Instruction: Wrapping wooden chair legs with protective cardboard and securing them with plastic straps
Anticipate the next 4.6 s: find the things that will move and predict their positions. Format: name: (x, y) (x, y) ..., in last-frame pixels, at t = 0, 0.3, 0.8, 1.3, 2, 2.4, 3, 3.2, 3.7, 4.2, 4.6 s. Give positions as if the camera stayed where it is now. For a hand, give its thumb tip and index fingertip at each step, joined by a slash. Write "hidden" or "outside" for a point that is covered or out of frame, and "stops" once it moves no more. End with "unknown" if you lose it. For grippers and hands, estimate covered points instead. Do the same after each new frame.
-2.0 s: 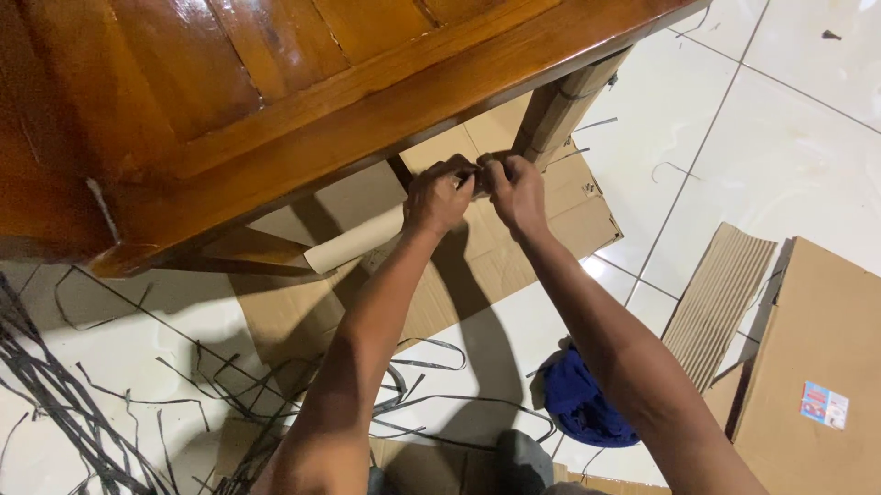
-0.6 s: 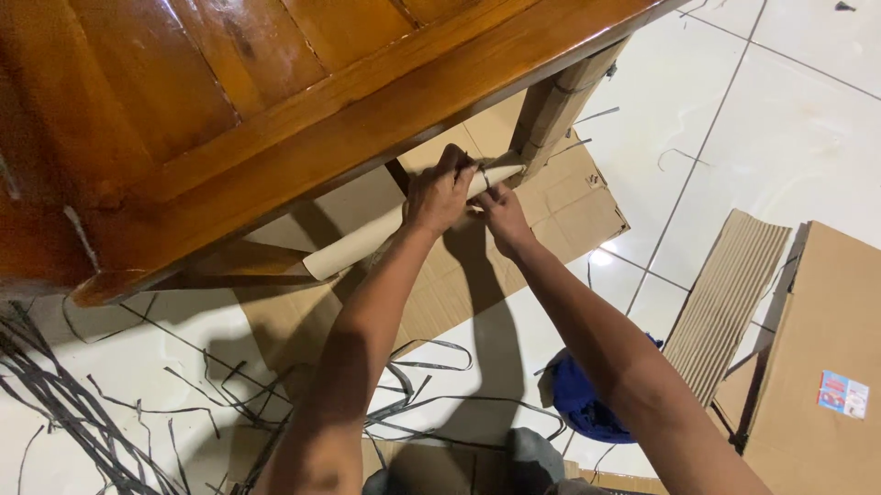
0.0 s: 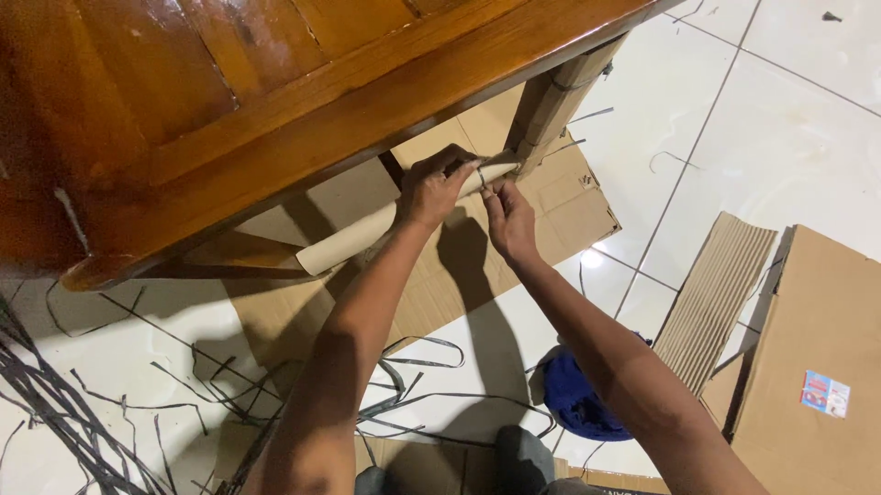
left hand: (475, 163)/(470, 168) (475, 177)/(483, 170) (474, 181)/(482, 173) (478, 180)/(479, 176) (473, 175)/(480, 171) (472, 184)/(479, 170) (472, 164)/(474, 165) (472, 165)/(472, 165) (468, 168)/(466, 169) (476, 164)/(468, 167) (483, 160)/(464, 162)
right hand: (482, 191)/(482, 199) (487, 200)/(492, 206) (481, 199)/(480, 198) (490, 179)/(493, 177) (485, 180)/(486, 178) (492, 174)/(489, 181) (488, 175)/(490, 179) (490, 180)/(491, 182) (484, 188)/(489, 186) (492, 181)/(500, 182) (498, 176)/(503, 176)

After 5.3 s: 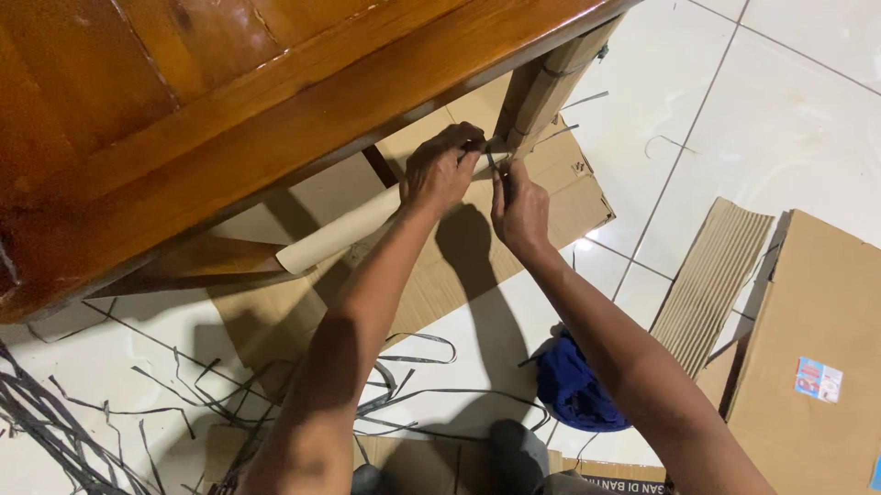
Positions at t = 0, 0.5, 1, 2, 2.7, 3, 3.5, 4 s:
left hand: (493, 150)/(474, 154) (473, 150)/(472, 151) (471, 147)/(471, 144) (474, 145)/(473, 144) (485, 154)/(479, 150) (488, 149)/(483, 149) (482, 154)/(485, 150) (483, 158)/(480, 152)
right hand: (496, 173)/(499, 174) (494, 173)/(494, 182) (501, 172)/(501, 179) (494, 168)/(492, 177) (498, 154)/(497, 150) (489, 160)/(487, 153) (492, 157)/(492, 157) (496, 155)/(504, 153)

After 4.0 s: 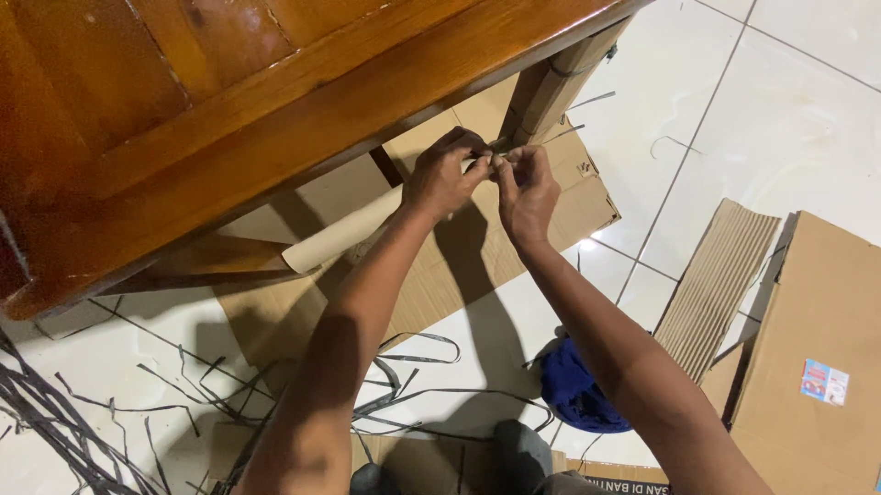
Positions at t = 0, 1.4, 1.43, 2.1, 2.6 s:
right hand: (500, 157)/(508, 155) (492, 161)/(492, 157) (493, 160)/(493, 157) (491, 161)/(493, 157) (493, 172)/(496, 174)

